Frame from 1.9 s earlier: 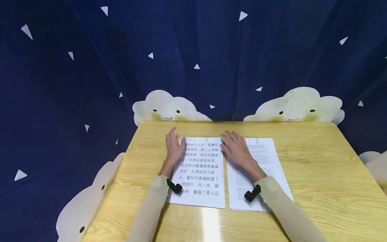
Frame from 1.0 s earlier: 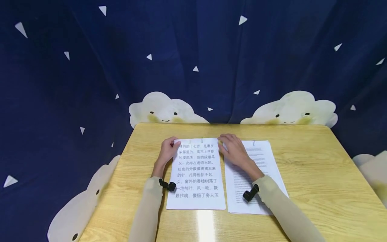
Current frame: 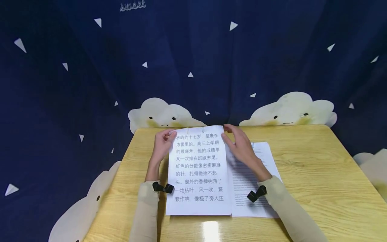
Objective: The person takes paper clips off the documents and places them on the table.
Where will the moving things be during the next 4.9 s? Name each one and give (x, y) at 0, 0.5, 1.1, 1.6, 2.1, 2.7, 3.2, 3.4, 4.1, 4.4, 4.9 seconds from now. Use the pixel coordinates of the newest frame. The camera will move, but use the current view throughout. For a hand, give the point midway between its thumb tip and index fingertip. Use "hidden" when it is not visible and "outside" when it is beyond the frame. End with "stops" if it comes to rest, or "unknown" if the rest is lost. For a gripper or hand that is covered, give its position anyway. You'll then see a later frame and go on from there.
paper stack with large Chinese text: (199, 169) (212, 172) (223, 179) (225, 180) stops
green paper clip: (203, 130) (216, 130) (227, 135) (229, 137) stops
yellow paper clip: (188, 131) (199, 132) (211, 137) (213, 138) stops
left hand: (179, 133) (190, 134) (201, 137) (204, 139) stops
right hand: (225, 130) (228, 129) (231, 134) (232, 135) stops

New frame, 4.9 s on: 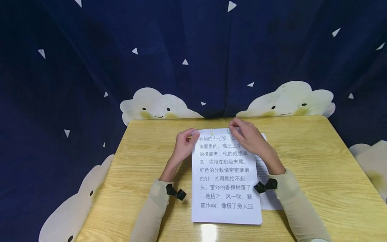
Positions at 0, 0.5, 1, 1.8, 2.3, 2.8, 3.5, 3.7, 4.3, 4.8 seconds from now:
green paper clip: (229, 130) (228, 130) (229, 129) (229, 129) (229, 130) (230, 129) (234, 127) (235, 127) (236, 127) (239, 126)
right hand: (231, 128) (231, 128) (232, 127) (232, 127) (233, 127) (234, 127) (238, 125) (238, 125) (239, 124) (241, 122)

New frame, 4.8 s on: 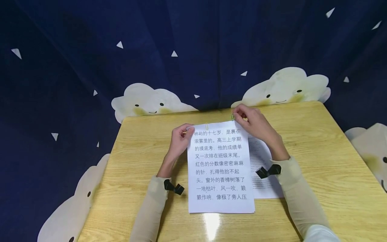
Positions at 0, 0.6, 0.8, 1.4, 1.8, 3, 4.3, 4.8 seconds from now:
green paper clip: (233, 118) (235, 116) (236, 115) (239, 114) (243, 113) (255, 110) (258, 110) (262, 109)
right hand: (235, 114) (238, 114) (238, 113) (242, 112) (247, 110) (257, 107) (261, 107) (264, 106)

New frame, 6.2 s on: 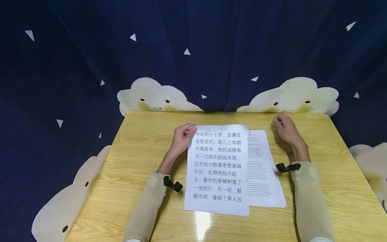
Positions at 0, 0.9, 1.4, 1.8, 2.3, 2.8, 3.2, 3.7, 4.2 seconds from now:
right hand: (275, 120) (276, 123) (275, 125) (276, 125) (276, 123) (280, 113) (268, 110) (252, 114) (234, 125)

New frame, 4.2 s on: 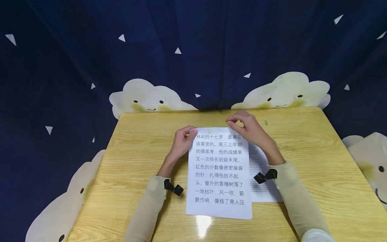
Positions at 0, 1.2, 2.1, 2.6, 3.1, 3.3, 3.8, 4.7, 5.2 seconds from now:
paper stack with large Chinese text: (219, 171) (223, 175) stops
right hand: (229, 123) (217, 130) stops

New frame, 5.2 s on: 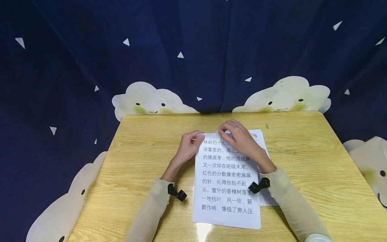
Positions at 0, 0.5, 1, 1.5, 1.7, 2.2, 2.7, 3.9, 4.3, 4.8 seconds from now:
yellow paper clip: (217, 134) (218, 134) (218, 133) (218, 132) (218, 131) (219, 130) (222, 129) stops
right hand: (221, 132) (220, 132) (221, 132) (221, 131) (221, 131) (222, 131) (224, 129) (225, 129) stops

